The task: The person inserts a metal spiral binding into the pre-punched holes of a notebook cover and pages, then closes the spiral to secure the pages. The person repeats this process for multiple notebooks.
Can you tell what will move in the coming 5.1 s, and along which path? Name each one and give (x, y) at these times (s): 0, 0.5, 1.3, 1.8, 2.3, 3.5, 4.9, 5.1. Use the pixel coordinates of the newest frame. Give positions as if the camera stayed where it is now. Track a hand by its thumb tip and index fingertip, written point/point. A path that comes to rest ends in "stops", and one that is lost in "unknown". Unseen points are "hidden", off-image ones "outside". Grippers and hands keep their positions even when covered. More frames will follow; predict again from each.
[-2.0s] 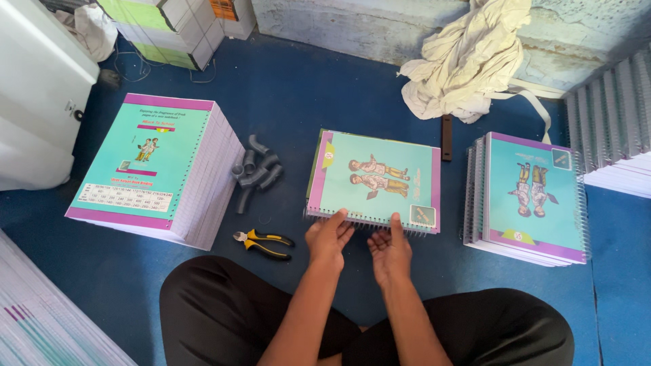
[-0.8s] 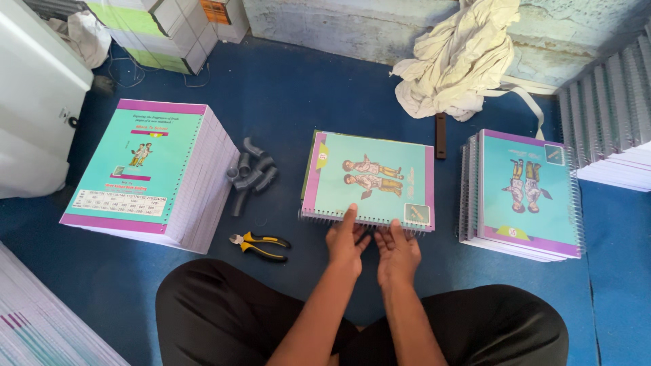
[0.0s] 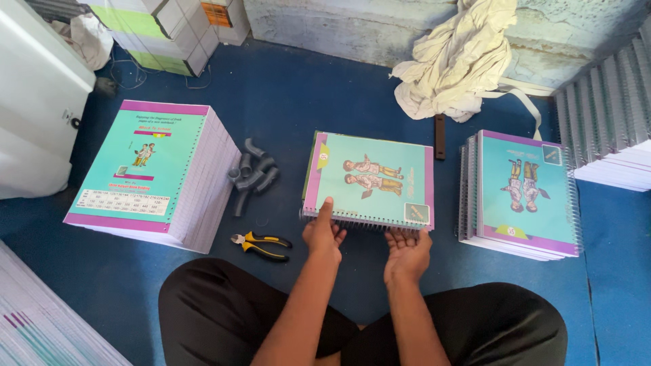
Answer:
left hand: (329, 200)/(329, 215) (311, 206)/(314, 205) (318, 206)/(318, 214) (314, 210)/(318, 208) (329, 203)/(325, 218) (329, 214)/(326, 211) (318, 207)/(321, 213) (320, 211)/(319, 210)
right hand: (426, 229)/(411, 222) (429, 220)/(411, 222) (428, 216)/(410, 218) (395, 220)/(396, 226) (384, 222)/(385, 218) (420, 219)/(400, 222) (395, 221)/(394, 229) (397, 222)/(392, 227)

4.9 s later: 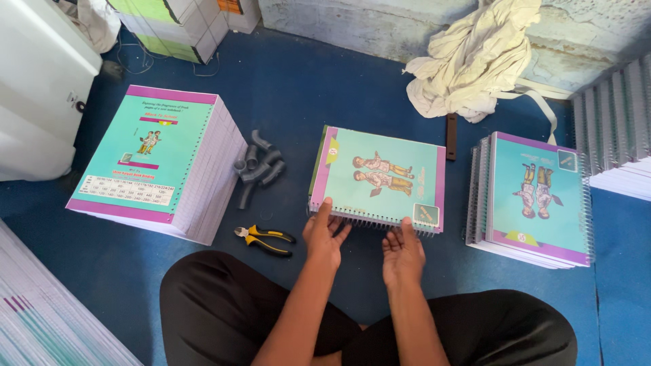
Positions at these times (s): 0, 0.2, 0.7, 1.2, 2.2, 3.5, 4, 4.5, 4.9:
left hand: (328, 201)/(330, 207) (331, 205)/(329, 204) (330, 199)/(332, 212) (332, 206)/(330, 202) (335, 206)/(331, 202) (324, 212)/(329, 207) (319, 208)/(324, 204) (321, 201)/(328, 205) (341, 208)/(336, 212)
right hand: (406, 219)/(404, 227) (407, 220)/(402, 225) (422, 223)/(421, 226) (426, 209)/(414, 227) (408, 210)/(400, 227) (444, 233)/(427, 226) (444, 227)/(425, 225) (446, 223)/(426, 226) (451, 222)/(426, 220)

